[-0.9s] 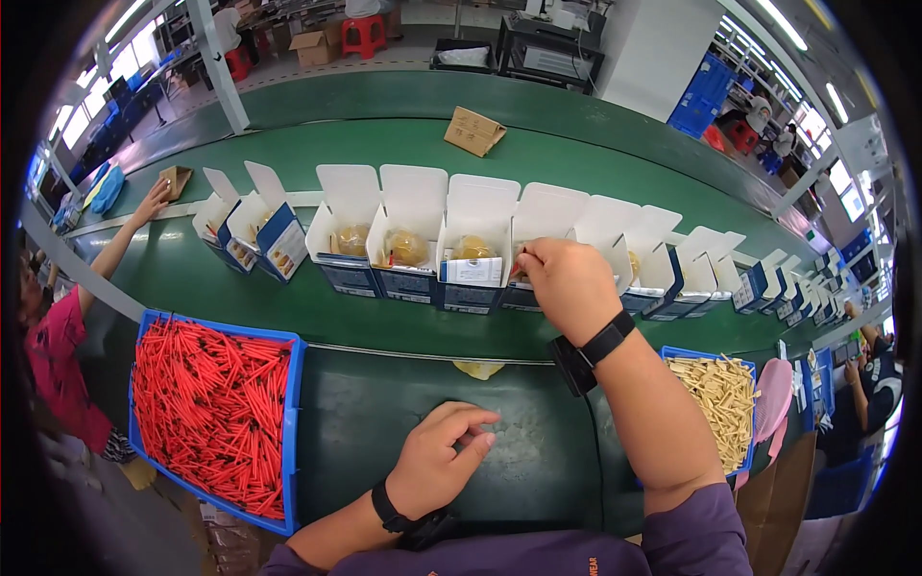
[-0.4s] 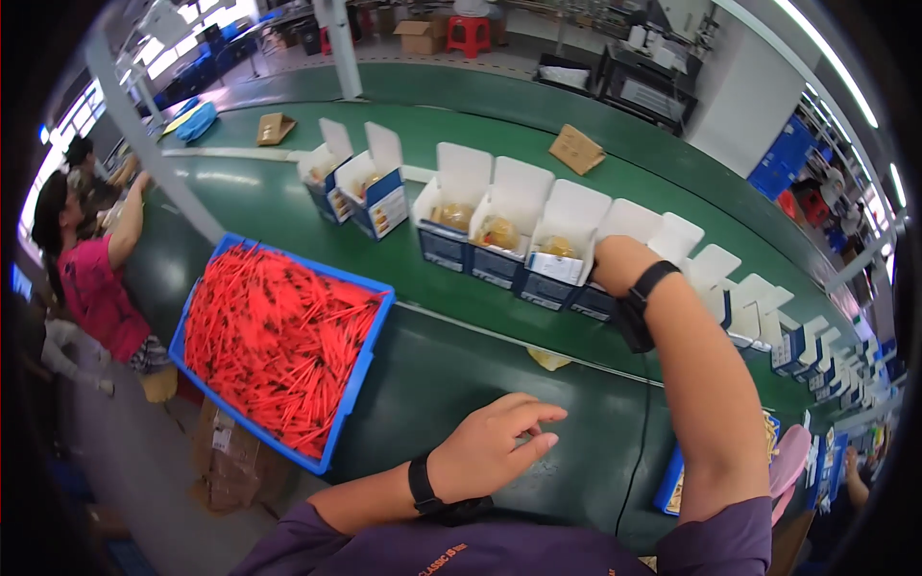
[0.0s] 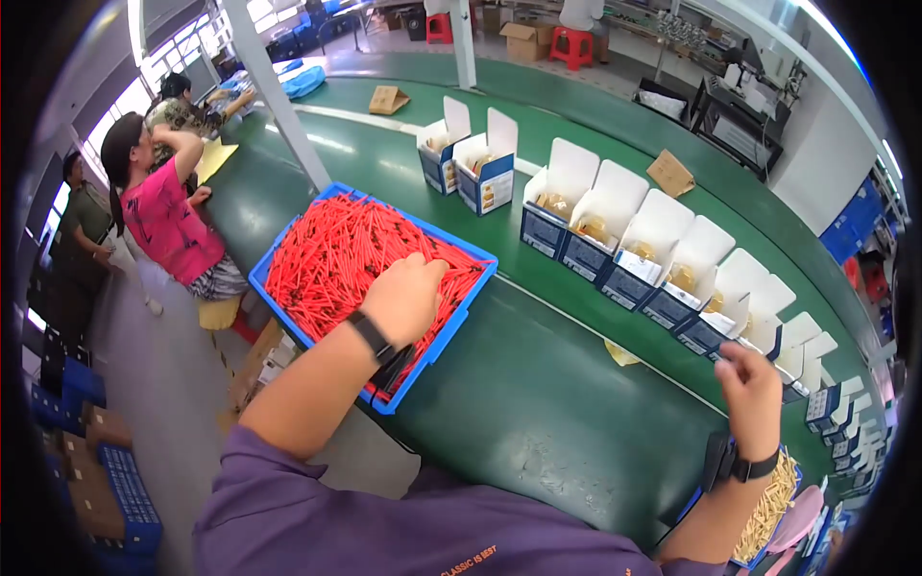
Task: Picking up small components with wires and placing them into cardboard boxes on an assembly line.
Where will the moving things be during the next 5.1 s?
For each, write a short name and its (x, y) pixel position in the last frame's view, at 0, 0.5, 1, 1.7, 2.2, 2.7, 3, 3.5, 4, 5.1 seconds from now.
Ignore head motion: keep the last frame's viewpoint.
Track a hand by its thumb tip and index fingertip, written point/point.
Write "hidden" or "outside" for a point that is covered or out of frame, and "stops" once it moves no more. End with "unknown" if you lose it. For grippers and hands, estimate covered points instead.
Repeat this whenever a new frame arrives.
small red stick component: hidden hidden (437, 305) hidden hidden (606, 389) (634, 377) (692, 299) hidden hidden
small pale wooden stick: hidden (715, 445) (739, 436) (676, 416) (619, 396) (620, 392) (639, 381) hidden hidden hidden
left hand: (433, 291)/(439, 279) (354, 233)/(362, 223) (414, 290)/(409, 286) (594, 392)/(597, 381) (604, 386)/(601, 384) (597, 387)/(597, 386) (599, 389)/(606, 378) (597, 376)/(607, 360) (436, 303)/(441, 299) (455, 314)/(469, 307)
right hand: (725, 361)/(725, 350) (715, 447)/(721, 442) (729, 424)/(728, 430) (575, 409)/(586, 401) (614, 396)/(609, 386) (611, 391)/(607, 382) (653, 380)/(649, 373) (690, 300)/(690, 303) (678, 291)/(678, 296) (706, 460)/(710, 462)

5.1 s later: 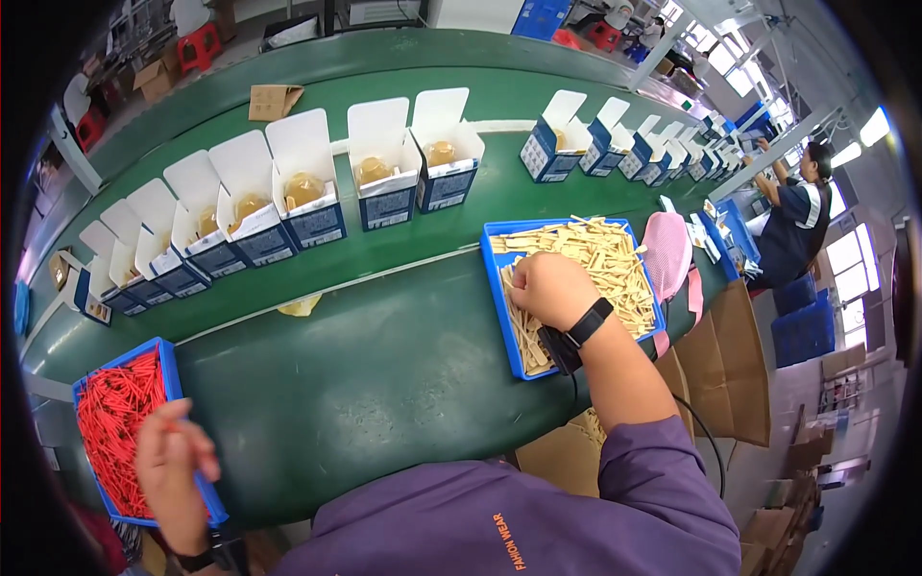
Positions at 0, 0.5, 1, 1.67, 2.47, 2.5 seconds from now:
small red stick component: (170, 426) (324, 324) (343, 352) (354, 189) hidden hidden
small pale wooden stick: hidden (345, 360) (356, 340) hidden hidden hidden
left hand: (170, 430)/(177, 408) (322, 335)/(331, 331) (340, 360)/(346, 356) (342, 349)/(338, 330) (234, 423)/(231, 403) (214, 426)/(211, 410)
right hand: (518, 292)/(524, 290) (363, 354)/(354, 343) (352, 344)/(350, 343) (363, 177)/(371, 174) (334, 180)/(330, 165) (342, 185)/(337, 168)

